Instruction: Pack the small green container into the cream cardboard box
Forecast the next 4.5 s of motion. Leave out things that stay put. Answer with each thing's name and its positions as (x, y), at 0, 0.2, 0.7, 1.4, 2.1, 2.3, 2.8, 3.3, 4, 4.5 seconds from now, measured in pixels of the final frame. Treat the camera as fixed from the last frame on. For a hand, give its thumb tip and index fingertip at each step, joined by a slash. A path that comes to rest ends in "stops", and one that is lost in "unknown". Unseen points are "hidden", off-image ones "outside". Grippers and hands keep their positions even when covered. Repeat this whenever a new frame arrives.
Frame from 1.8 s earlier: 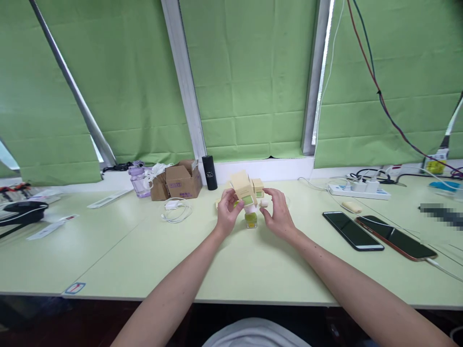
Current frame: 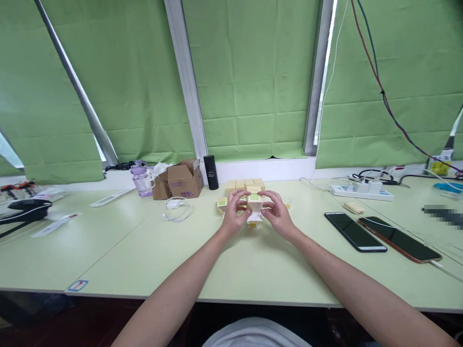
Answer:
left hand: (253, 210)/(250, 195) (253, 209)/(249, 195) (252, 207)/(249, 195) (252, 208)/(249, 197) (254, 209)/(251, 198) (256, 210)/(251, 196) (265, 223)/(254, 192) (259, 214)/(252, 193) (255, 209)/(248, 194) (254, 208)/(247, 196)

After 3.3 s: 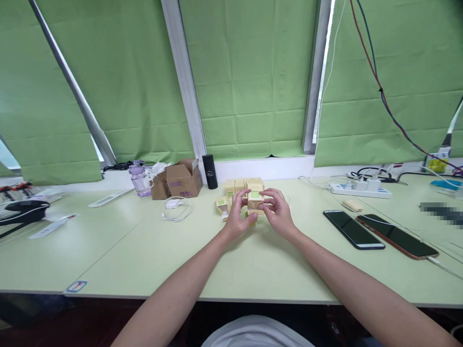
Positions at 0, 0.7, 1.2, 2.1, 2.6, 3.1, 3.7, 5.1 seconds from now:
cream cardboard box with green label: (255, 198) (252, 198) (251, 198) (253, 198) (252, 198) (252, 198) (249, 195) (239, 193)
left hand: (258, 213)/(251, 192) (253, 208)/(247, 193) (253, 207)/(246, 195) (255, 209)/(247, 195) (255, 207)/(247, 196) (254, 206)/(247, 196) (252, 205)/(246, 196) (241, 199)/(234, 192)
right hand: (260, 204)/(260, 195) (260, 206)/(257, 197) (258, 209)/(256, 198) (256, 208)/(257, 198) (257, 207)/(257, 198) (257, 206)/(257, 199) (255, 208)/(254, 199) (254, 219)/(249, 203)

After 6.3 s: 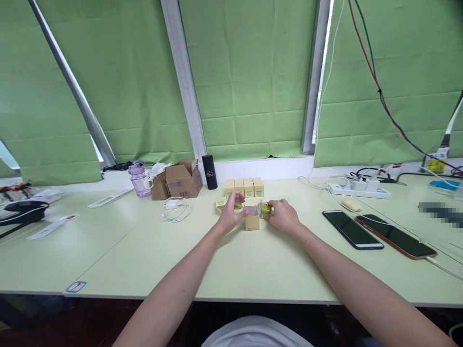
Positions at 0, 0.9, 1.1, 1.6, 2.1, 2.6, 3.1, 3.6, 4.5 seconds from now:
small green container: (265, 209) (265, 209) (265, 209) (267, 207) (264, 192) (258, 199) (256, 204) (255, 210) (253, 216)
left hand: (248, 212)/(245, 201) (243, 207)/(246, 199) (239, 214)/(244, 200) (239, 216)/(246, 201) stops
right hand: (270, 216)/(267, 208) (270, 215)/(267, 209) (270, 216)/(266, 210) (270, 211)/(267, 203) (264, 196)/(265, 188) (260, 204)/(257, 193) (260, 209)/(255, 199) (260, 215)/(255, 206) (258, 211)/(256, 214)

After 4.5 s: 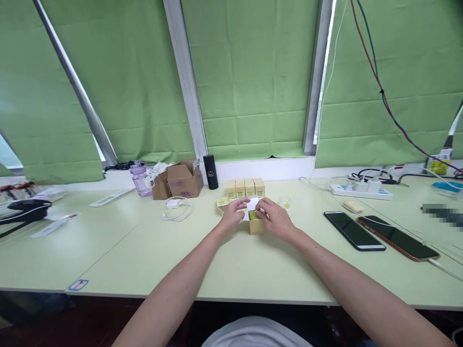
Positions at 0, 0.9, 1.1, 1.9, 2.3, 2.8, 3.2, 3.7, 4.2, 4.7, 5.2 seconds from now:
left hand: (242, 218)/(250, 202) (242, 218)/(251, 203) (242, 217)/(250, 203) (245, 213)/(250, 202) (250, 212)/(251, 202) stops
right hand: (259, 211)/(257, 215) (259, 212)/(255, 214) (264, 207)/(259, 207) (269, 208)/(265, 202) (269, 212)/(266, 202) (269, 213)/(266, 201) (270, 214)/(266, 201) (269, 214)/(266, 201) (261, 212)/(263, 203) stops

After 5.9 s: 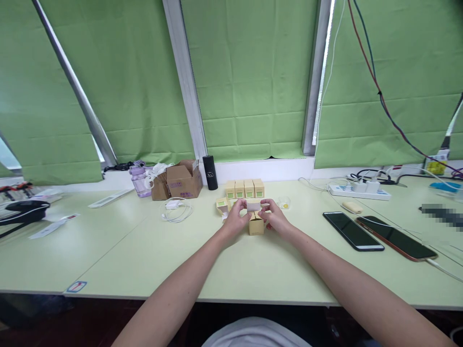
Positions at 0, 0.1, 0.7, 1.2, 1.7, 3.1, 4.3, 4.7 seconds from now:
right hand: (258, 213)/(261, 204) (257, 213)/(261, 204) (258, 213)/(261, 203) (261, 207)/(261, 204) (261, 213)/(261, 212) (262, 217)/(261, 217) (260, 214)/(260, 208) (260, 215)/(260, 208)

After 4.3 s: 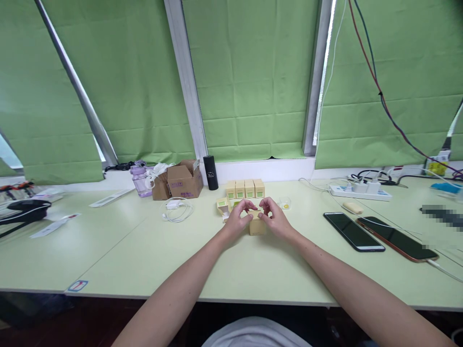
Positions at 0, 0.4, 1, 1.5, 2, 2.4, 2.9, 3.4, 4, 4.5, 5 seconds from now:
cream cardboard box with green label: (257, 224) (257, 223) (257, 223) (257, 219) (258, 219) (259, 217) (259, 216) (259, 217) (259, 215) (274, 184) (272, 192)
left hand: (253, 216)/(255, 208) (253, 217)/(255, 209) (253, 218)/(255, 208) (247, 213)/(249, 204) (245, 214)/(249, 204) (244, 214)/(247, 204) (245, 213)/(247, 204) (239, 210)/(242, 203) stops
right hand: (260, 214)/(261, 208) (260, 215)/(260, 208) (259, 216)/(260, 207) (267, 212)/(267, 203) (265, 219)/(262, 202) (268, 212)/(266, 202) (267, 211)/(267, 202) (272, 225)/(266, 209) (262, 217)/(261, 203) (277, 185)/(280, 177) (275, 192)/(275, 187)

